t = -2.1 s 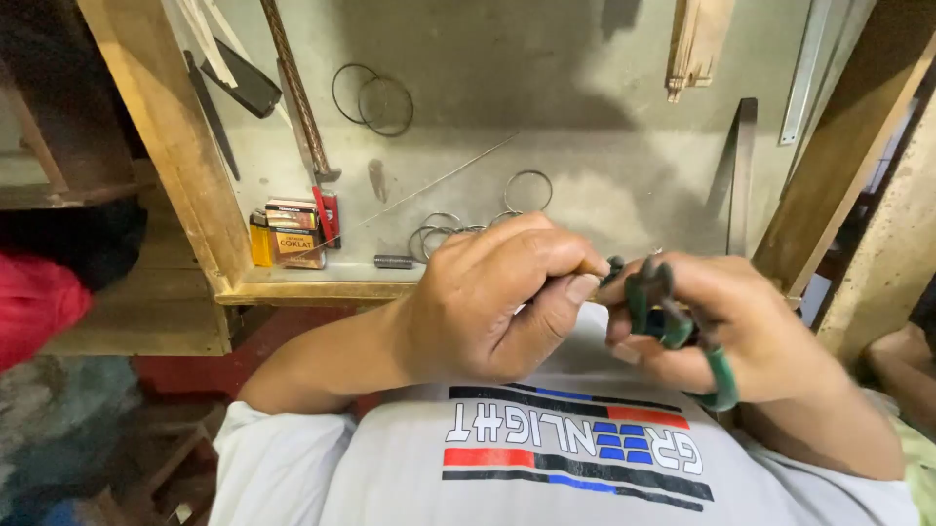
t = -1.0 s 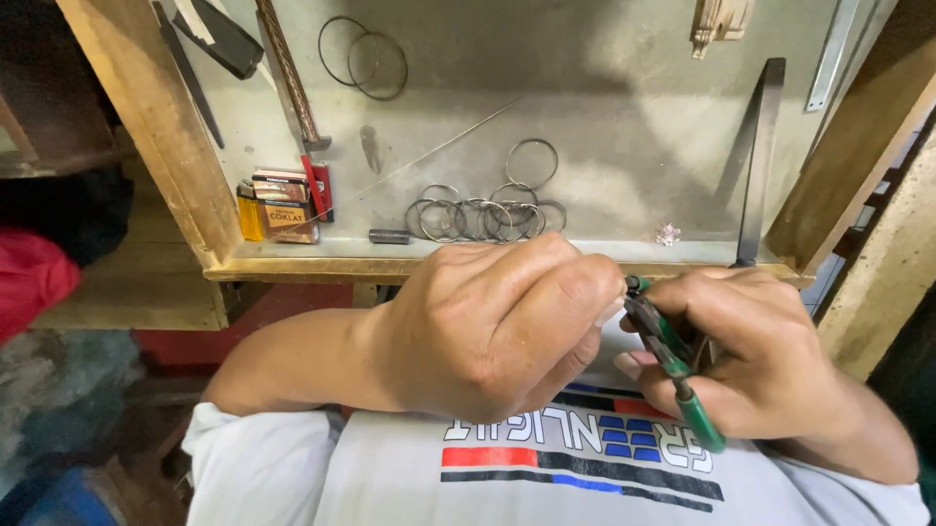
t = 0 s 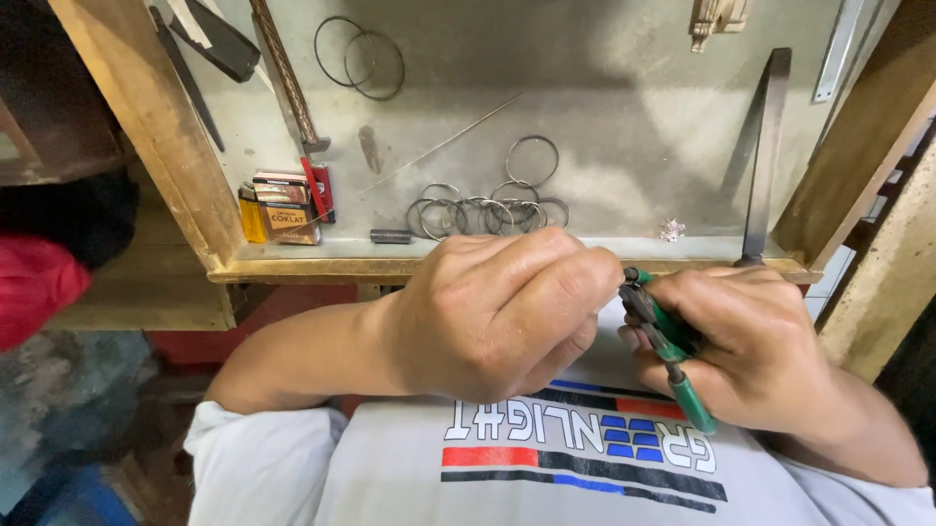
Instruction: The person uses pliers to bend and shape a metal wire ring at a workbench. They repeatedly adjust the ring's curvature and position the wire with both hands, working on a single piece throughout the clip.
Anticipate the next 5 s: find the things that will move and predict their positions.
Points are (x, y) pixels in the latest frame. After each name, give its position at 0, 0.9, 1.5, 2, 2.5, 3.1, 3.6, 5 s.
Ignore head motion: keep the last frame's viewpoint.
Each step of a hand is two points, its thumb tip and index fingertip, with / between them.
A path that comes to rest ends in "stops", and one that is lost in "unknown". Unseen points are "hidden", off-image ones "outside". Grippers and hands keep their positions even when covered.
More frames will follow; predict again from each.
green-handled scissors: (667, 348) (676, 366) (677, 367) (672, 356) (672, 343) outside hidden hidden
metal wire ring: hidden hidden hidden hidden hidden (554, 252) (550, 259) (582, 292)
left hand: (587, 294)/(604, 279) (599, 305)/(633, 287) (599, 322)/(632, 286) (591, 307)/(625, 281) (579, 289)/(624, 266) (576, 225)/(583, 230) (576, 217)/(585, 223) (614, 257)/(614, 246)
right hand: (633, 350)/(655, 331) (631, 356)/(644, 334) (642, 350)/(653, 329) (641, 349)/(663, 330) (639, 325)/(650, 306) outside outside (656, 250)/(654, 249)

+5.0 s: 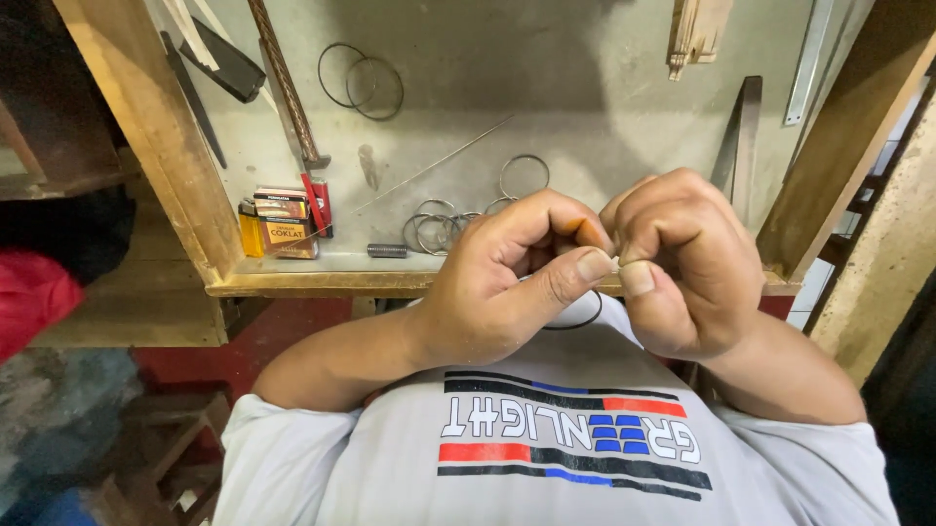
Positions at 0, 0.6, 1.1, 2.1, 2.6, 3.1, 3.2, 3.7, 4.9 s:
metal wire ring: (570, 297) (569, 292) (579, 297) (574, 341) (579, 353) (597, 355) (602, 358) (603, 372) (613, 401)
left hand: (598, 263)/(599, 254) (597, 256)/(599, 253) (581, 253)/(586, 224) (588, 307)/(599, 291) (586, 319)/(584, 302) (577, 321)/(590, 312) (585, 319)/(587, 314) (584, 341)/(582, 339) (589, 377)/(590, 370)
right hand: (636, 257)/(635, 257) (640, 252)/(636, 256) (650, 307)/(642, 305) (653, 281)/(652, 297) (649, 283)/(649, 306) (652, 285)/(658, 278) (652, 280)/(659, 280) (661, 280)/(663, 291) (660, 335)/(680, 323)

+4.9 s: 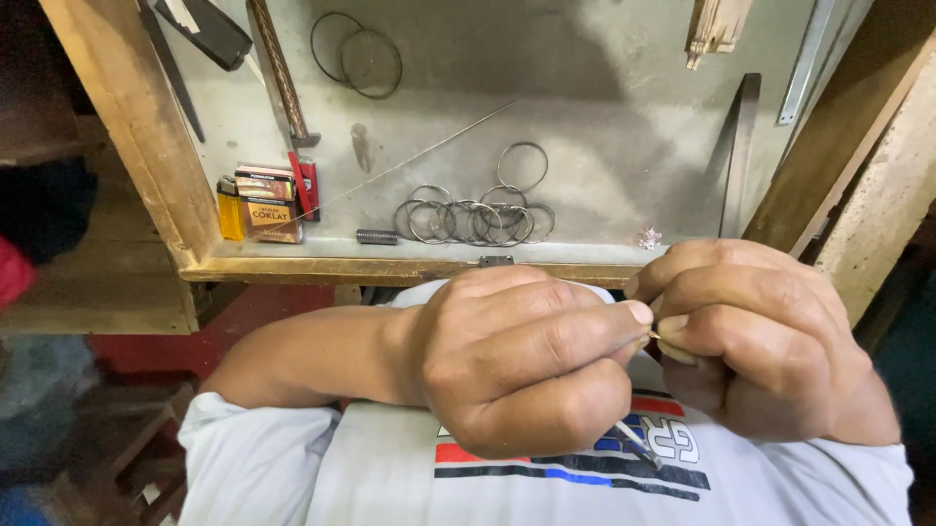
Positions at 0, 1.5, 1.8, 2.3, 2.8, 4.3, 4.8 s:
metal wire ring: (626, 409) (642, 396) (628, 405) (625, 395) (631, 375) (613, 382) (620, 354)
left hand: (611, 387)/(605, 377) (616, 367)/(606, 361) (602, 363)/(599, 358) (623, 353)/(608, 344) (624, 356)/(612, 323) (621, 330)/(600, 331) (598, 306)/(591, 329)
right hand: (673, 342)/(691, 330) (664, 331)/(682, 304) (651, 339)/(701, 318) (670, 337)/(695, 306) (678, 312)/(687, 280) (849, 435)/(808, 417) (793, 401)/(791, 412)

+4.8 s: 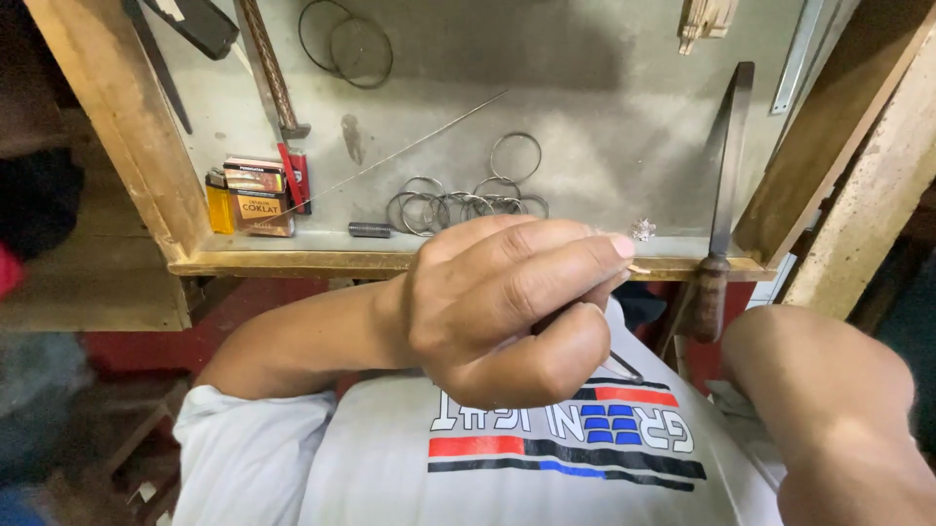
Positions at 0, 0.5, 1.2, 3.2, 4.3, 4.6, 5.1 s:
metal wire ring: (614, 343) (616, 338) (605, 313) (606, 233) (598, 272) stops
small red-handled pliers: hidden hidden hidden outside (676, 298) stops
left hand: (591, 295)/(584, 318) (581, 293)/(584, 321) (593, 238)/(577, 285) (604, 260)/(607, 243) (595, 289)/(605, 275) (580, 273)/(599, 280) (596, 297)/(596, 268)
right hand: (787, 390)/(785, 401) (764, 383)/(785, 409) (750, 360)/(789, 404) outside (697, 310)/(655, 263) (694, 310)/(661, 259) (695, 311)/(671, 262)

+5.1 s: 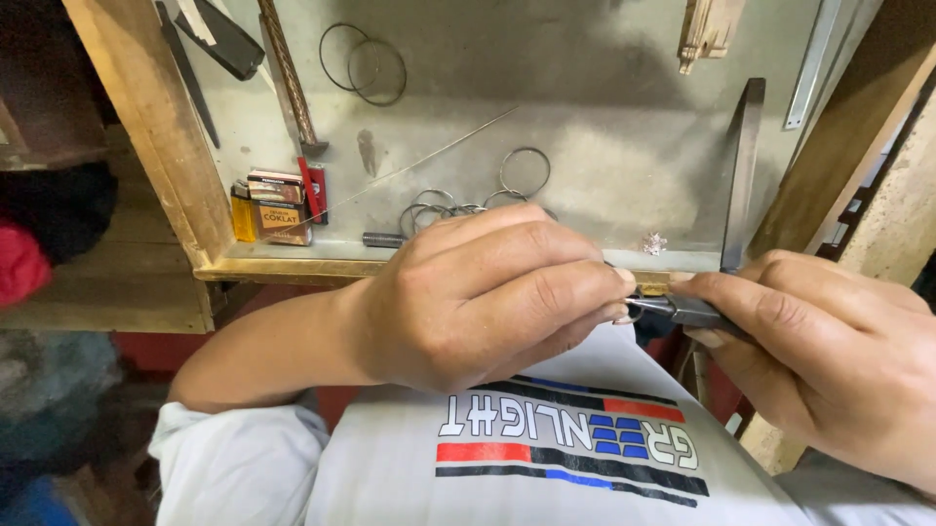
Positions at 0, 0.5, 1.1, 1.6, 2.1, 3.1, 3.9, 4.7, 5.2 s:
metal wire ring: (614, 289) (619, 283) (600, 273) (603, 268) (604, 256) (613, 281) (602, 300) (591, 274) (579, 304)
small red-handled pliers: (690, 311) (685, 319) (682, 323) (681, 324) (679, 310) (695, 299) (681, 303) (688, 272) (719, 247)
left hand: (611, 306)/(612, 279) (590, 320)/(618, 295) (577, 306)/(603, 296) (569, 315)/(600, 297) (573, 313)/(598, 288) (599, 305)/(612, 271) (574, 312)/(601, 297) (567, 298)/(591, 272) (569, 270)/(573, 249)
right hand: (712, 323)/(687, 273) (716, 324)/(682, 279) (710, 333)/(687, 282) (700, 331)/(680, 285) (702, 316)/(672, 275) (719, 302)/(699, 259) (715, 291)/(691, 259) (708, 275)/(684, 235) (737, 249)/(700, 206)

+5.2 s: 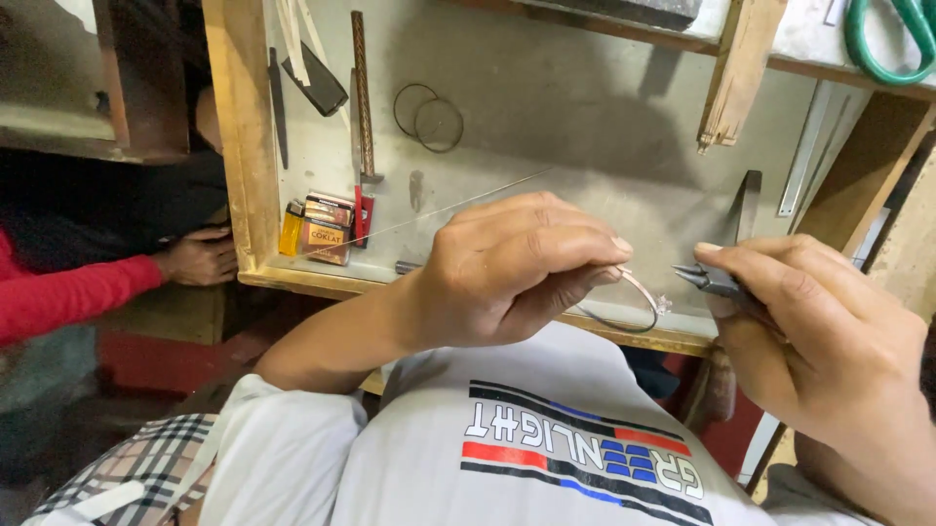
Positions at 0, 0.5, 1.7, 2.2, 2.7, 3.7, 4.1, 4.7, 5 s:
metal wire ring: (617, 298) (540, 237) hidden (494, 218) (483, 209) (512, 204) (499, 207) (518, 317) (538, 364)
small red-handled pliers: (722, 283) (709, 247) (603, 269) (622, 265) (621, 268) (605, 261) (607, 247) (664, 347) (710, 339)
left hand: (611, 272)/(617, 254) (562, 218)/(575, 208) (43, 43)/(9, 48) (494, 206)/(497, 202) (485, 196)/(487, 193) (511, 192)/(514, 192) (494, 191)/(499, 184) (527, 295)/(517, 285) (558, 349)/(548, 332)
right hand: (737, 288)/(708, 249) (681, 255)/(673, 233) (595, 287)/(584, 268) (608, 282)/(604, 266) (606, 293)/(602, 265) (588, 292)/(586, 265) (589, 291)/(581, 254) (637, 347)/(629, 330) (696, 313)/(691, 308)

